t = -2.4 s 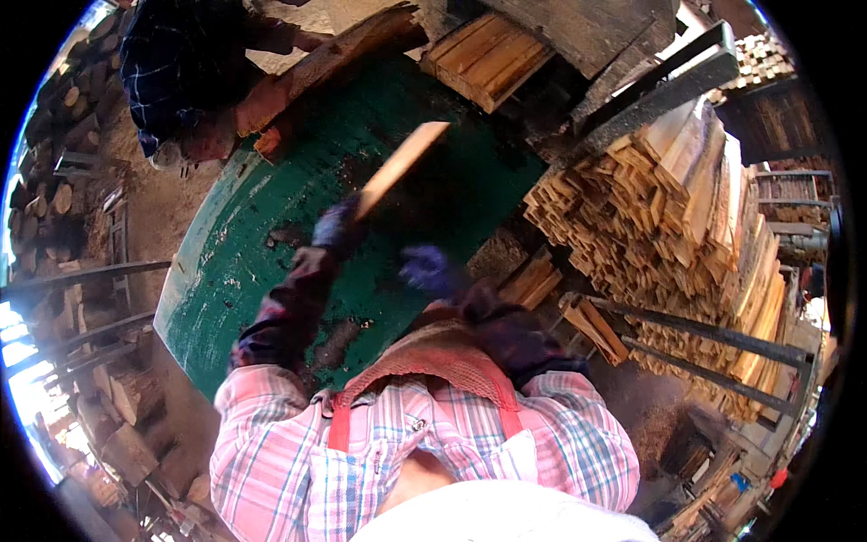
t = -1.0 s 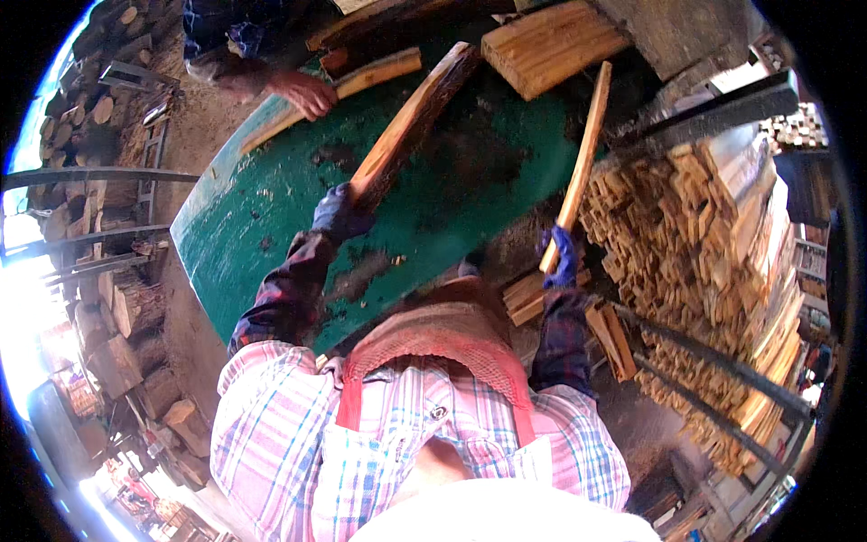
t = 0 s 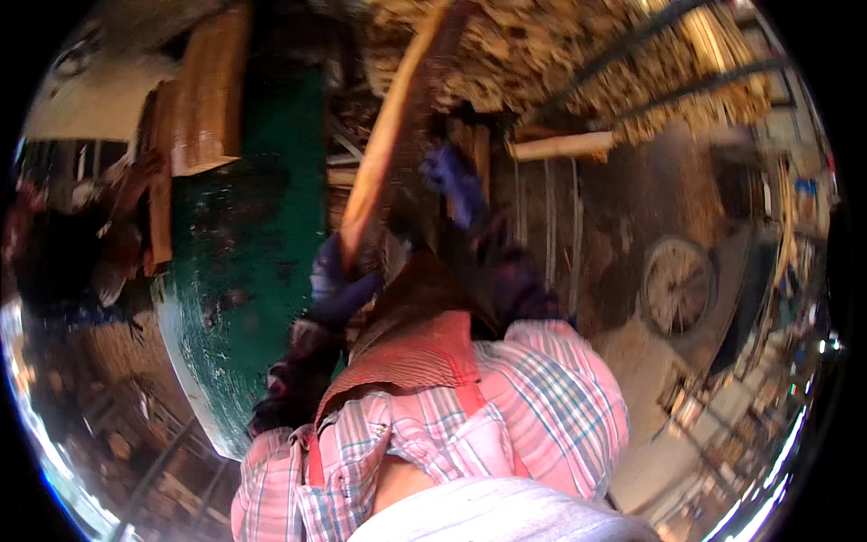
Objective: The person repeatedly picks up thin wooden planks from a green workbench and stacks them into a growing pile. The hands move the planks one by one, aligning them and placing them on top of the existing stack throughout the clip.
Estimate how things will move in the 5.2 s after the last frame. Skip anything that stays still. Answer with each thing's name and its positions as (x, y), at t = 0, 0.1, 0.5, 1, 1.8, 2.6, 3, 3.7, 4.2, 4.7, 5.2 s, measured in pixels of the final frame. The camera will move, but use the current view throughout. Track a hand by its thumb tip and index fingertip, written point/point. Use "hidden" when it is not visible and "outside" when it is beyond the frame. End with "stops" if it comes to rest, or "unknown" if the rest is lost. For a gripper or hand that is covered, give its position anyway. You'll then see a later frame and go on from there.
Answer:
long bark-edged wood slab: (396, 122) (415, 91) (474, 18) hidden hidden hidden hidden hidden hidden hidden hidden
bundle of sawn planks: (210, 88) (210, 88) (210, 88) (215, 102) (218, 359) (216, 443) stops
narrow wood offcut: hidden hidden hidden hidden hidden hidden (263, 19) (261, 23) (259, 44) (350, 53) hidden
left hand: (378, 269)/(342, 234) (394, 241)/(354, 199) (238, 151)/(203, 141) (193, 157)/(196, 179) (278, 377)/(292, 385) (244, 382)/(233, 388) (241, 256)/(224, 260) (243, 255)/(225, 258) (231, 224)/(225, 226) (329, 77)/(332, 59) (188, 138)/(184, 139)
right hand: (442, 164)/(438, 151) (411, 141)/(413, 125) (468, 57)/(495, 38) (352, 9)/outside (270, 347)/(257, 310) (239, 194)/(240, 207) (264, 15)/(278, 13) (254, 39)/(266, 43) (261, 82)/(266, 87) (376, 196)/(389, 167) outside

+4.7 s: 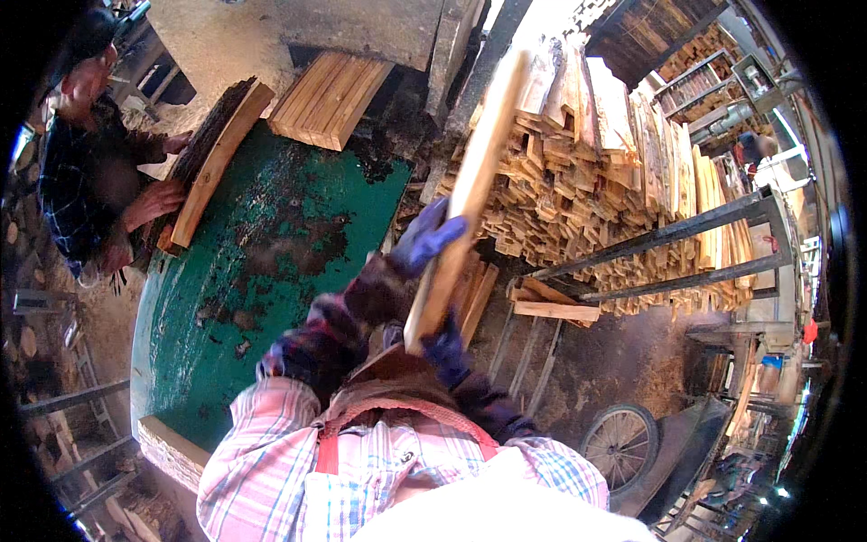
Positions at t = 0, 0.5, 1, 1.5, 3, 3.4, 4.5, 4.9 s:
bundle of sawn planks: (173, 454) (173, 454) (173, 454) (173, 454) (173, 454) (173, 454) (173, 454) (192, 435)
reddish narrow wood strip: hidden (295, 94) (273, 128) (254, 268) hidden hidden hidden hidden
bundle of sawn planks: (329, 99) (329, 99) (329, 99) (329, 99) (303, 141) (320, 140) (248, 316) (241, 309)
left hand: (459, 222)/(460, 200) (275, 163)/(268, 160) (261, 183)/(257, 164) (295, 346)/(281, 329) (267, 195)/(244, 186) (270, 149)/(253, 163) (203, 432)/(194, 442) (195, 391)/(200, 379)
right hand: (431, 319)/(444, 296) (504, 116)/(493, 112) (395, 192)/(392, 189) (287, 316)/(289, 321) (380, 217)/(373, 214) (331, 133)/(342, 137) (227, 292)/(232, 290) (207, 286)/(213, 281)

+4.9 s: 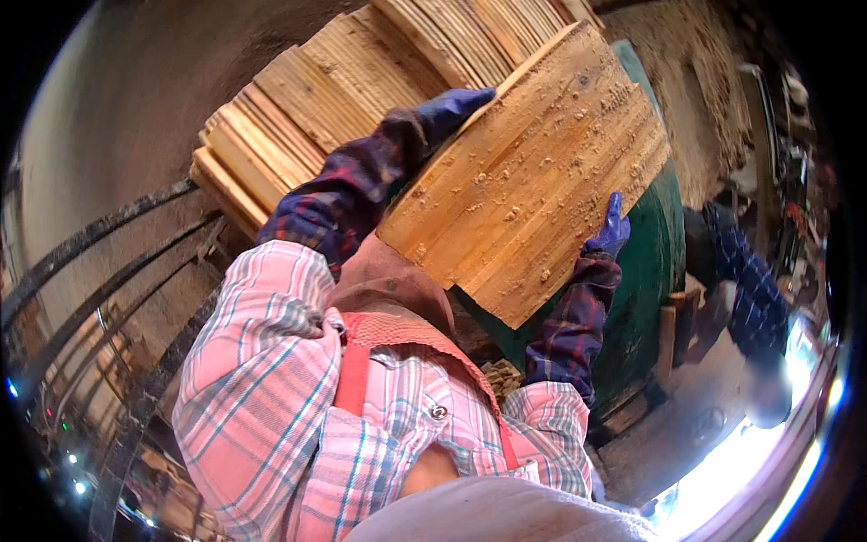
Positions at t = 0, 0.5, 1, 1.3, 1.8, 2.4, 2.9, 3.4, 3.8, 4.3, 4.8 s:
bundle of sawn planks: (488, 163) (345, 209) (411, 101) hidden hidden hidden hidden hidden hidden hidden hidden
bundle of sawn planks: (569, 210) (484, 220) (461, 82) hidden hidden hidden hidden hidden hidden hidden hidden
bundle of sawn planks: hidden hidden hidden hidden (616, 471) (616, 471) (616, 471) (616, 471) (616, 471) (615, 466) (616, 445)
left hand: (483, 90)/(490, 96) (287, 180)/(318, 156) (389, 107)/(403, 116) (582, 197)/(590, 198) (588, 393)/(600, 382) (601, 438)/(604, 426) (558, 460)/(567, 450) (578, 499)/(587, 490) (641, 428)/(638, 421) (626, 441)/(628, 428) (620, 405)/(617, 393)
right hand: (619, 193)/(612, 186) (506, 138)/(516, 115) (476, 127)/(486, 130) (585, 286)/(604, 273) (585, 450)/(579, 445) (587, 446)/(584, 442) (563, 459)/(564, 453) outside (582, 473)/(581, 466) (610, 457)/(601, 448) (598, 430)/(595, 420)

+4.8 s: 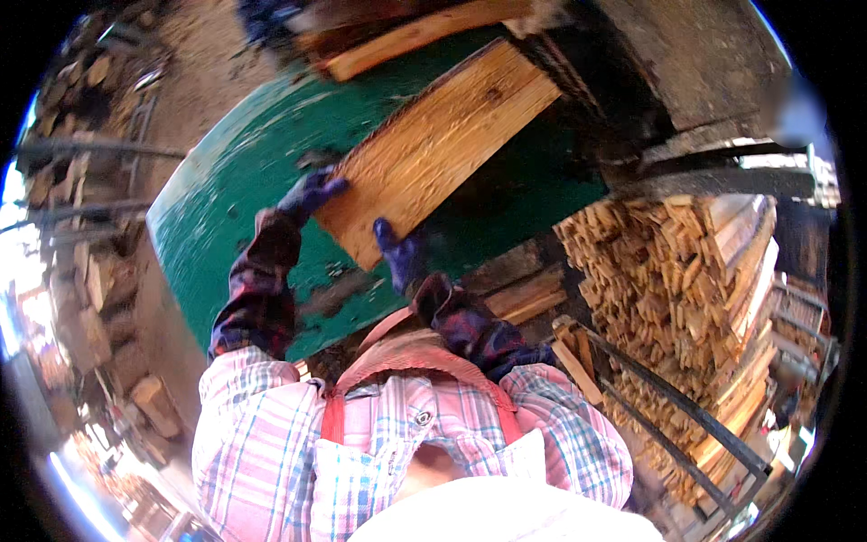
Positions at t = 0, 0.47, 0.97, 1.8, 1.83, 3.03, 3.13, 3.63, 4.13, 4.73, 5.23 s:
bundle of sawn planks: (440, 149) (235, 285) (194, 239) stops
bark-edged plank: (413, 103) (206, 279) (213, 267) (580, 338) (624, 347) hidden hidden hidden hidden hidden hidden
narrow wood offcut: hidden hidden hidden hidden hidden (621, 86) (621, 86) (616, 86) (609, 86) (544, 199) (767, 280)
left hand: (347, 184)/(347, 183) (243, 345)/(241, 333) (277, 354)/(241, 333) (430, 309)/(435, 271) (440, 308)/(443, 272) (385, 220)/(365, 186) (381, 216)/(356, 186) (388, 219)/(358, 192) (396, 221)/(359, 191) (519, 168)/(523, 189) (651, 312)/(678, 267)
right hand: (381, 224)/(396, 208) (274, 339)/(284, 309) (255, 310)/(256, 303) (539, 383)/(541, 384) (557, 387)/(558, 387) (597, 134)/(597, 137) (597, 104)/(606, 114) (600, 89)/(589, 101) (592, 89)/(584, 96) (458, 281)/(454, 267) (681, 308)/(685, 300)

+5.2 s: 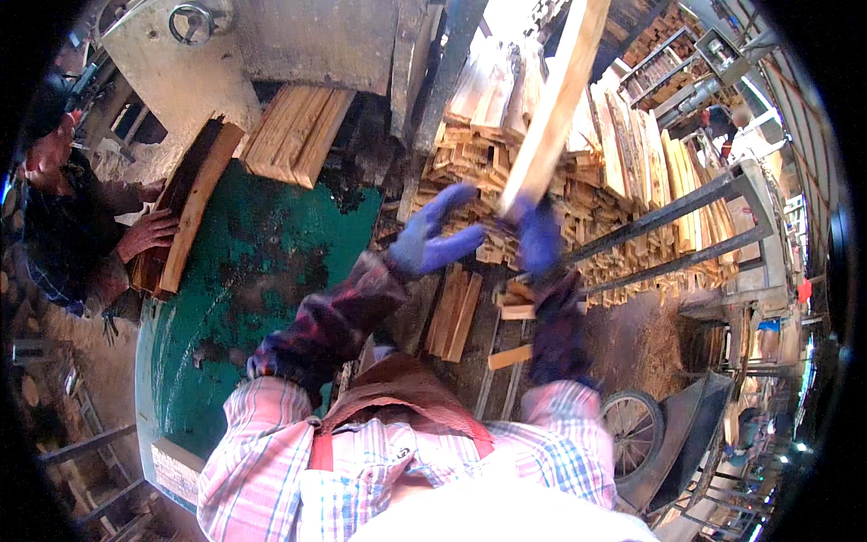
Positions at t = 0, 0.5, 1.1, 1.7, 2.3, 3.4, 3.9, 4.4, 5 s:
bundle of sawn planks: (176, 470) (176, 470) (176, 470) (176, 470) (176, 470) (176, 470) (252, 498) (293, 541) hidden
bundle of sawn planks: (298, 131) (298, 131) (295, 150) (297, 155) (254, 299) (237, 344) (217, 436) (247, 498) hidden
left hand: (477, 239)/(468, 190) (276, 256)/(283, 255) (220, 177)/(225, 171) (252, 178)/(260, 181) (235, 363)/(237, 352) (234, 530)/(225, 528) (232, 518)/(227, 497) outside (210, 454)/(214, 433)
right hand: (526, 199)/(527, 190) (383, 168)/(370, 177) (326, 153)/(324, 161) (310, 153)/(305, 160) (297, 318)/(295, 324) (200, 343)/(205, 334) (202, 411)/(189, 409) (212, 498)/(202, 475) (247, 403)/(225, 382)

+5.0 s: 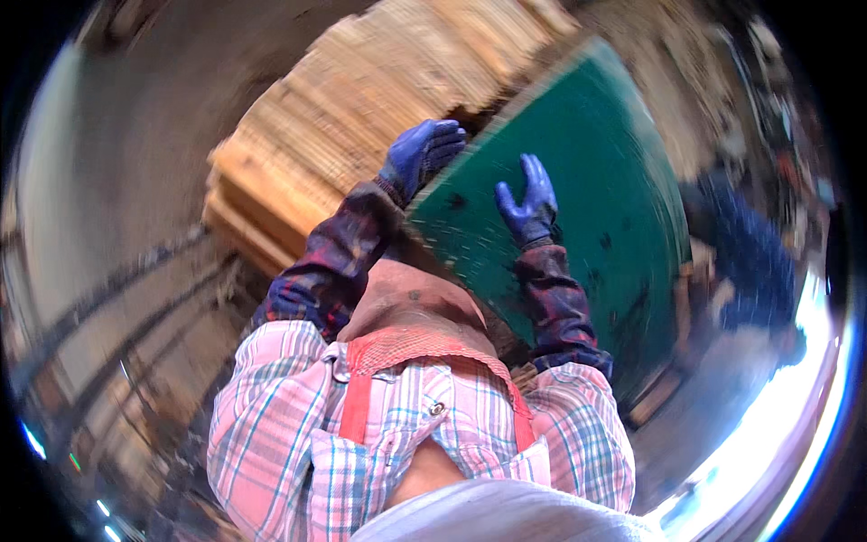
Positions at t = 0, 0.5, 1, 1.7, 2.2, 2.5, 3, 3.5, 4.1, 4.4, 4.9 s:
thick wood offcut: hidden hidden (652, 258) (661, 249) (672, 249) (653, 275) (626, 376) hidden hidden hidden hidden
bundle of sawn planks: hidden (697, 218) (697, 218) (697, 218) (697, 218) (697, 218) (697, 218) (697, 218) (670, 185) (666, 216) (490, 204)
left hand: (430, 119)/(457, 127) (415, 198)/(407, 185) (435, 242)/(422, 217) (585, 289)/(578, 278) (523, 270)/(517, 255) (576, 273)/(569, 268) (646, 363)/(642, 373) (627, 283)/(628, 275) (612, 110)/(603, 116) (606, 230)/(599, 211) (451, 190)/(440, 156)
right hand: (502, 183)/(526, 156) (549, 276)/(564, 278) (647, 259)/(639, 263) (629, 269)/(626, 268) (657, 225)/(653, 235) (608, 278)/(628, 297) (531, 420)/(547, 407) (751, 377)/(754, 363) (676, 224)/(666, 213) (664, 247)/(651, 232) (553, 190)/(516, 183)

